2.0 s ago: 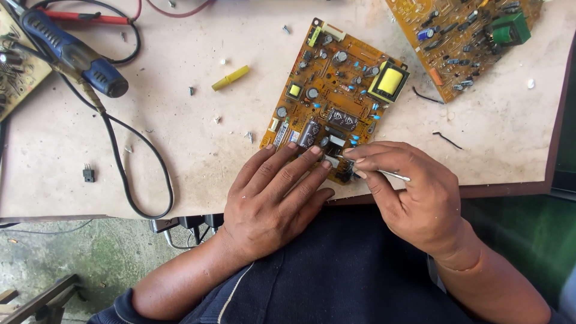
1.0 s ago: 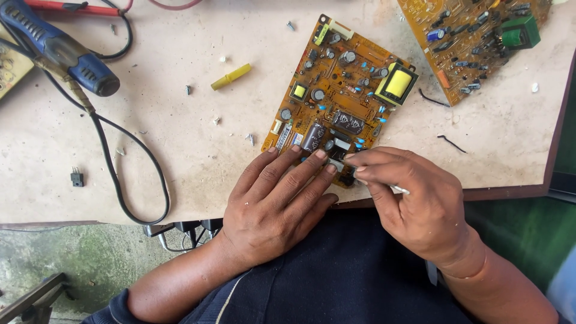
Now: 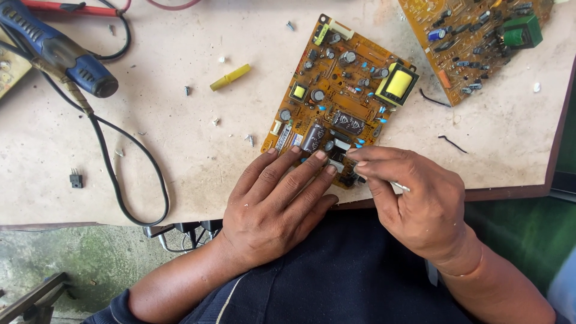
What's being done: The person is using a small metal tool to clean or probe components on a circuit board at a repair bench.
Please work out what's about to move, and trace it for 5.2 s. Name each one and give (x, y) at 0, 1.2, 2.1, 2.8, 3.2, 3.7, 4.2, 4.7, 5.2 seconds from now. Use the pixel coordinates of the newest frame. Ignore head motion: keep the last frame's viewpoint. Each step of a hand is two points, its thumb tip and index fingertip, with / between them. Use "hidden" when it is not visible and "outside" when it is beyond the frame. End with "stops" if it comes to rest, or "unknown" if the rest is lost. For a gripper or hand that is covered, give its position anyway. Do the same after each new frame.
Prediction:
thin metal probe tool: (378, 176) (377, 174) (372, 190) (376, 184) (387, 171) (376, 158) (358, 163) (367, 154) (364, 156)
right hand: (363, 169)/(365, 169) (359, 168)/(361, 166) (364, 184)/(354, 184) (362, 180)/(361, 178) (369, 168)/(377, 161) (360, 164)/(377, 126) (354, 163)/(344, 140) (357, 160)/(359, 135) (356, 158)/(354, 139)

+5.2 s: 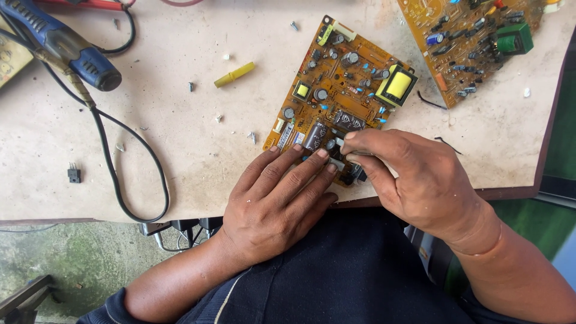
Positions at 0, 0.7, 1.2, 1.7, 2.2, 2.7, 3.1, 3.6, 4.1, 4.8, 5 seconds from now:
thin metal probe tool: (365, 154) (363, 159) (366, 156) (370, 151) (379, 150) (373, 158) (373, 156) (373, 155) (375, 160) (379, 158) (434, 149)
right hand: (357, 156)/(356, 137) (354, 160)/(351, 143) (358, 163)/(358, 143) (356, 155)/(365, 135) (364, 156)/(371, 133) (353, 159)/(365, 143) (354, 157)/(368, 140) (355, 156)/(367, 142) (352, 155)/(367, 151) (359, 161)/(374, 156) (412, 152)/(451, 144)

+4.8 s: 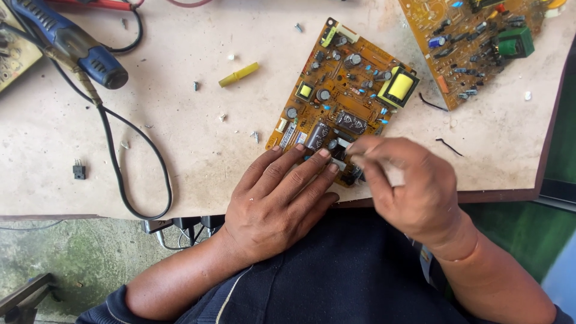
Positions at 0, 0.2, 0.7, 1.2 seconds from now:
thin metal probe tool: (380, 159) (434, 151) (426, 162) (417, 160)
orange circuit board with yellow transformer: (342, 100) (345, 102) (357, 112) (355, 111)
left hand: (337, 195)/(335, 167) (342, 199)/(338, 171) (357, 177)/(353, 118) (357, 179)/(357, 117)
right hand: (360, 162)/(375, 158) (412, 154)/(451, 146) (407, 161)/(436, 151) (410, 161)/(418, 155)

